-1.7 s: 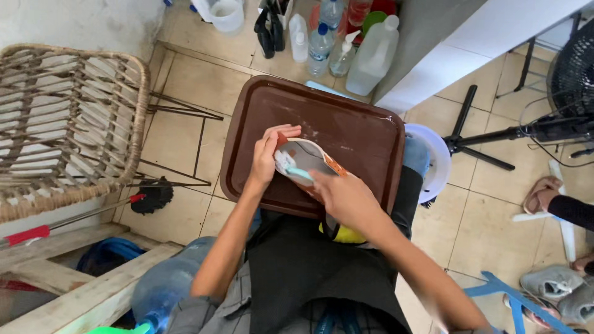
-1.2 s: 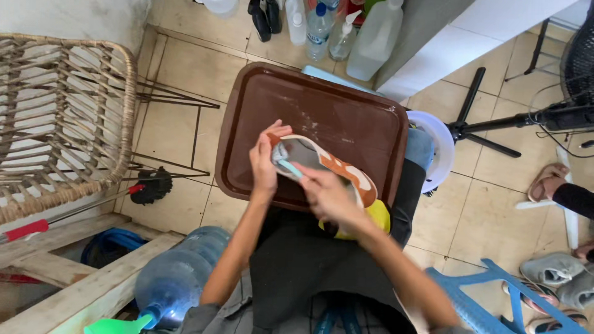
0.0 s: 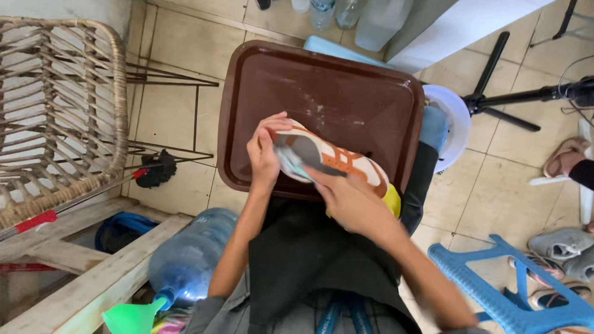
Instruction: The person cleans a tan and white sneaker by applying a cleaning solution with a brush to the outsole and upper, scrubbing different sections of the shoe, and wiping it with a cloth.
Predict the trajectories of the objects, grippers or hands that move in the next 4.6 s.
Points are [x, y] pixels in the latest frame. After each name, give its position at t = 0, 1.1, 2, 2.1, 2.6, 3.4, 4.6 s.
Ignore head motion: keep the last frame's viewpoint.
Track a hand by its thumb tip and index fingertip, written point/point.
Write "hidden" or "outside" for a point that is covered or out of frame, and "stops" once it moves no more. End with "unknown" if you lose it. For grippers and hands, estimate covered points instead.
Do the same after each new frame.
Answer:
tan and white sneaker: [329, 162] [350, 167] [329, 167] [333, 166] [343, 166] [340, 132] hidden
light blue brush with white bristles: [297, 166] [320, 180] [324, 194] [294, 166] [308, 173] [359, 163] outside
left hand: [260, 129]/[292, 130] [292, 146]/[310, 148] [256, 128]/[292, 113] [264, 127]/[296, 117] [270, 136]/[299, 128] [312, 128]/[297, 96] unknown
right hand: [319, 185]/[303, 172] [339, 196]/[323, 186] [321, 193]/[305, 177] [306, 178]/[294, 160] [327, 188]/[311, 173] [389, 185]/[367, 158] outside

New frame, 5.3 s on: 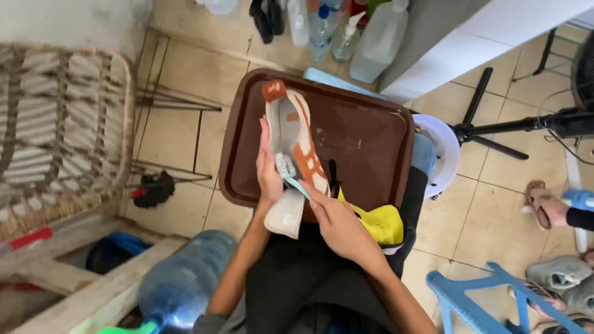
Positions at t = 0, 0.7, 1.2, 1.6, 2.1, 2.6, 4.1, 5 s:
tan and white sneaker: [293, 148] [295, 150] [294, 148] [297, 150] [293, 157] [295, 160] [314, 156] [324, 157]
light blue brush with white bristles: [294, 181] [292, 172] [282, 153] [283, 152] [292, 181] [297, 190] [327, 180] outside
left hand: [265, 144]/[264, 119] [262, 151]/[260, 125] [258, 156]/[256, 125] [263, 160]/[255, 133] [259, 157]/[255, 128] [263, 158]/[261, 128] [290, 169]/[302, 152] unknown
right hand: [307, 193]/[291, 170] [307, 192]/[288, 171] [299, 181]/[286, 158] [300, 173]/[287, 155] [306, 193]/[291, 175] [314, 204]/[299, 183] [355, 194]/[332, 184] outside

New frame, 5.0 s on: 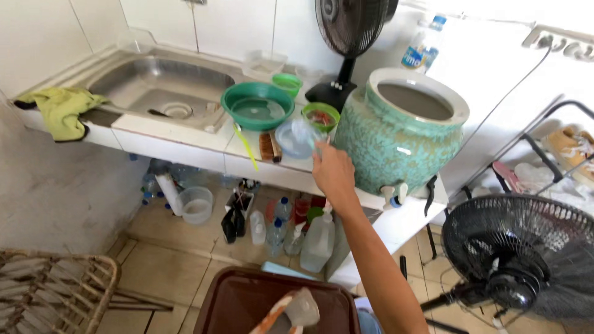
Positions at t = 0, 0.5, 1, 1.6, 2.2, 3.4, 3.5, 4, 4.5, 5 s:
light blue brush with white bristles: [311, 141] [344, 300] outside outside outside outside outside outside outside outside
right hand: [314, 157]/[315, 145] [362, 326]/[356, 312] outside outside outside outside outside outside outside outside

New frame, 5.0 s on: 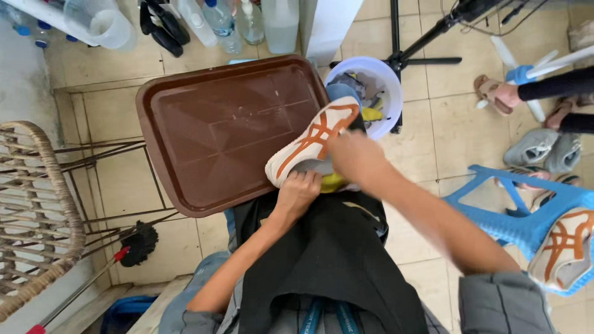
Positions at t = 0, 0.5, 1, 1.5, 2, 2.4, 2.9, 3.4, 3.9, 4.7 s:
tan and white sneaker: [313, 142] [315, 142] [316, 141] [314, 142] [315, 141] [315, 140] [312, 138] [314, 136] [308, 128] [317, 131]
light blue brush with white bristles: [333, 164] [337, 162] [336, 154] [336, 147] [334, 155] [333, 163] [340, 158] [348, 153] [402, 121] [363, 121]
left hand: [315, 178]/[313, 183] [313, 178]/[313, 184] [313, 178]/[314, 182] [316, 178]/[315, 182] [317, 177]/[315, 182] [315, 176]/[313, 181] [317, 173]/[315, 180] [309, 174]/[308, 175] [338, 142]/[333, 133] [286, 173]/[286, 154]
right hand: [342, 158]/[342, 160] [359, 170]/[355, 168] [346, 160]/[347, 164] [344, 150]/[348, 147] [341, 144]/[342, 151] [354, 170]/[351, 169] [338, 140]/[338, 146] [370, 144]/[363, 147] [425, 137]/[413, 125] [395, 129]/[375, 117]

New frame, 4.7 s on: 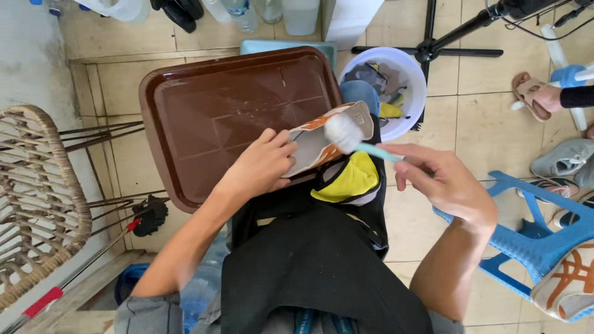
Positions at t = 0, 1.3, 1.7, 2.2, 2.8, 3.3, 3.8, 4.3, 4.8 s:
tan and white sneaker: [320, 141] [289, 152] [305, 151] [287, 153] [278, 151] [269, 152] [270, 155] [274, 156] [262, 160]
light blue brush with white bristles: [366, 148] [280, 172] [290, 177] [265, 177] [252, 172] [241, 174] [246, 176] [247, 176] [233, 179]
left hand: [284, 182]/[285, 163] [232, 149]/[244, 128] [255, 154]/[272, 133] [252, 156]/[245, 132] [212, 147]/[243, 129] [203, 156]/[236, 138] [204, 154]/[236, 131] [195, 148]/[236, 143] [189, 153]/[228, 135]
right hand: [399, 162]/[379, 145] [298, 168]/[294, 174] [303, 173]/[310, 183] [275, 181]/[260, 182] [263, 177]/[285, 186] [253, 175]/[250, 183] [258, 181]/[256, 182] [273, 180]/[282, 181] [245, 182]/[242, 186]

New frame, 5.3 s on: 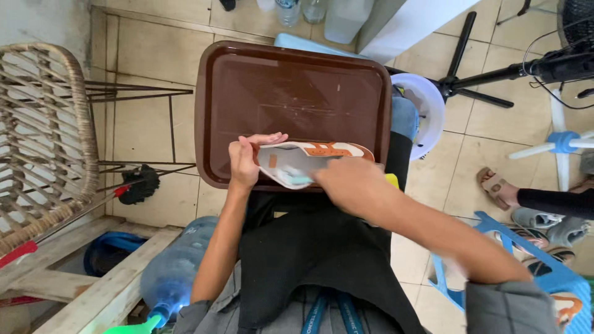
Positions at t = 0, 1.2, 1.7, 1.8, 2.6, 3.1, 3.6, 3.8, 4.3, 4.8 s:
tan and white sneaker: [313, 161] [318, 171] [323, 171] [325, 172] [340, 173] [331, 168] [326, 163] [322, 160] [327, 165] [330, 161]
light blue brush with white bristles: [301, 179] [330, 187] [296, 191] [301, 191] [324, 191] [288, 174] [293, 184] [278, 174] [286, 181] [286, 173]
left hand: [237, 135]/[278, 140] [289, 199]/[281, 203] [292, 198]/[286, 203] [290, 193]/[283, 199] [292, 167]/[302, 138] [283, 149]/[292, 122] [270, 162]/[289, 133] [267, 143]/[284, 136] [280, 136]/[288, 130] [285, 130]/[287, 126]
right hand: [332, 191]/[330, 188] [352, 197]/[356, 201] [316, 202]/[316, 208] [354, 204]/[354, 212] [334, 197]/[330, 199] [303, 184]/[295, 178] [295, 178]/[281, 167] [292, 183]/[278, 169] [307, 189]/[294, 182] [310, 189]/[299, 183]

